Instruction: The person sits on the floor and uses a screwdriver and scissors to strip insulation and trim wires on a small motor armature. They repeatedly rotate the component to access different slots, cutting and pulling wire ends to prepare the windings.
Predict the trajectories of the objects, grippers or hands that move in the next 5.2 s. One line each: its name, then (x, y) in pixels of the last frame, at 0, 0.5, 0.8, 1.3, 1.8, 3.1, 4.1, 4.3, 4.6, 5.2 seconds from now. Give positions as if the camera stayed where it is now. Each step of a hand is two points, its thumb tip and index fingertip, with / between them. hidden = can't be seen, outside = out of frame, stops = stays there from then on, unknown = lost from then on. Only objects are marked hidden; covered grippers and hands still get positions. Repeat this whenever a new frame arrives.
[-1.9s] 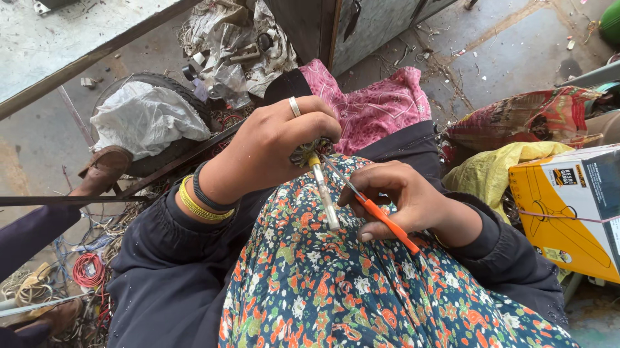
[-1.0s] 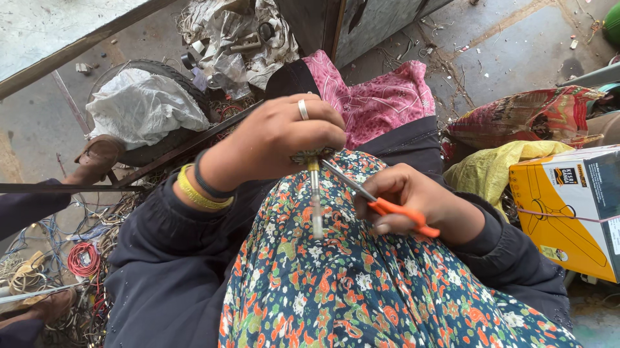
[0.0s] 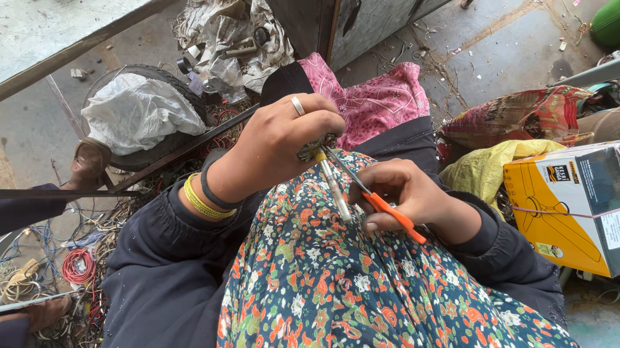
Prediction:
small motor armature: (317, 152) (329, 163) (316, 147) (319, 156) (319, 164) (314, 159) (320, 162) (321, 165) (319, 163) (322, 158)
orange-handled scissors: (373, 196) (384, 183) (383, 187) (385, 197) (384, 208) (367, 189) (388, 206) (393, 211) (389, 206) (391, 203)
left hand: (325, 149)/(338, 128) (349, 186)/(355, 156) (348, 174)/(345, 147) (346, 173)/(344, 148) (349, 176)/(346, 156) (351, 147)/(335, 134) (352, 174)/(346, 151) (356, 179)/(349, 159) (353, 185)/(348, 160) (353, 174)/(350, 148)
right hand: (366, 228)/(353, 200) (365, 208)/(366, 183) (381, 206)/(377, 177) (382, 233)/(378, 188) (390, 255)/(373, 203) (361, 211)/(368, 176) (401, 256)/(376, 214) (425, 251)/(376, 221) (406, 251)/(375, 213) (405, 253)/(376, 211)

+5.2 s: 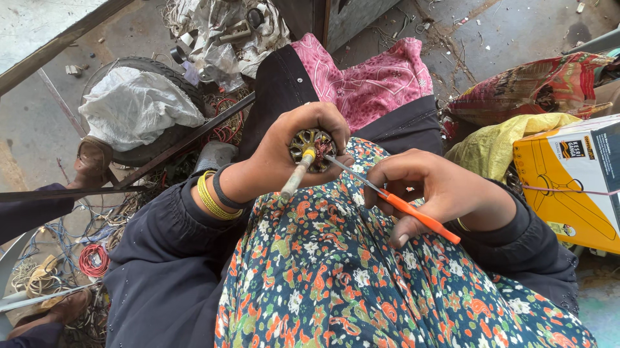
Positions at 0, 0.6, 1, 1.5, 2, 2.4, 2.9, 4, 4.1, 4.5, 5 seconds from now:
small motor armature: (312, 151) (328, 170) (330, 139) (318, 132) (316, 127) (325, 147) (327, 169) (334, 173) (340, 168) (338, 168) (340, 159)
orange-handled scissors: (387, 195) (406, 167) (361, 158) (355, 135) (384, 150) (372, 125) stops
left hand: (346, 166)/(340, 139) (356, 183)/(353, 162) (364, 151)/(350, 124) (351, 137)/(339, 119) (348, 137)/(338, 120) (355, 166)/(347, 146) (350, 192)/(353, 158) (352, 193)/(357, 160) (349, 193)/(360, 157) (354, 196)/(362, 156) (365, 187)/(363, 144)
right hand: (401, 247)/(372, 204) (400, 199)/(390, 156) (354, 158)/(367, 113) (349, 165)/(363, 118) (393, 166)/(394, 161) (385, 155)/(382, 137) (347, 178)/(336, 151) (357, 177)/(351, 158) (362, 172)/(357, 152) (357, 174)/(354, 157) (357, 163)/(352, 149)

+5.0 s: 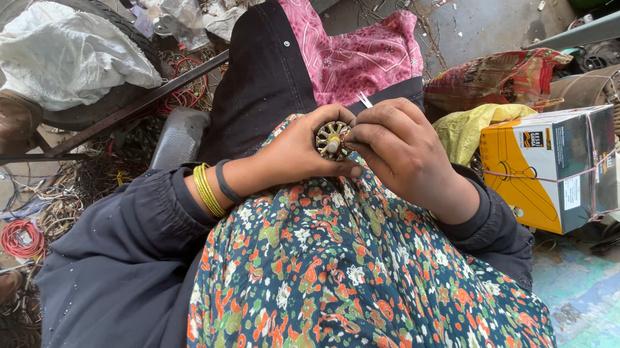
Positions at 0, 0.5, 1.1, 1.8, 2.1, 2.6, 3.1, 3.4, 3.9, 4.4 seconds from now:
small motor armature: (333, 141) (327, 142) (327, 142) (326, 133) (321, 138) (326, 148) (321, 146) (317, 140) (308, 137) (313, 145)
orange-handled scissors: (367, 103) (367, 103) (367, 103) (367, 103) (367, 103) (367, 103) (382, 126) (387, 125) (407, 173) (374, 199)
left hand: (358, 174)/(359, 128) (347, 168)/(354, 132) (351, 165)/(353, 131) (342, 157)/(342, 119) (350, 158)/(345, 122) (348, 179)/(354, 142) (349, 182)/(351, 153) (345, 174)/(351, 143) (341, 160)/(338, 126) (338, 165)/(341, 129)
right hand: (354, 148)/(352, 133) (364, 133)/(368, 123) (348, 151)/(343, 131) (333, 156)/(337, 140) (352, 148)/(350, 128) (347, 163)/(344, 145) (388, 145)/(392, 125) (389, 148)/(399, 122) (406, 203)/(391, 170) (397, 235)/(365, 199)

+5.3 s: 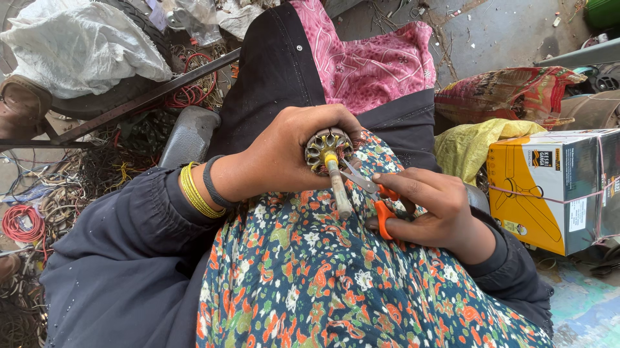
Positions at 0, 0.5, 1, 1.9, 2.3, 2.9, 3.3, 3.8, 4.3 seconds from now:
small motor armature: (328, 153) (330, 158) (337, 164) (328, 157) (326, 154) (327, 144) (329, 153) (334, 155) (326, 144)
orange-handled scissors: (378, 195) (382, 205) (383, 200) (387, 212) (386, 210) (369, 200) (381, 208) (371, 192) (374, 198)
left hand: (349, 178)/(357, 137) (350, 183)/(359, 145) (360, 187)/(366, 159) (345, 174)/(359, 140) (343, 169)/(356, 137) (347, 173)/(352, 131) (346, 170)/(352, 135) (353, 187)/(359, 149) (351, 165)/(355, 137)
right hand: (381, 218)/(379, 178) (384, 239)/(377, 191) (393, 233)/(371, 200) (414, 250)/(374, 216) (416, 245)/(372, 214) (375, 240)/(361, 197) (404, 242)/(367, 214) (367, 221)/(361, 190) (379, 235)/(367, 202)

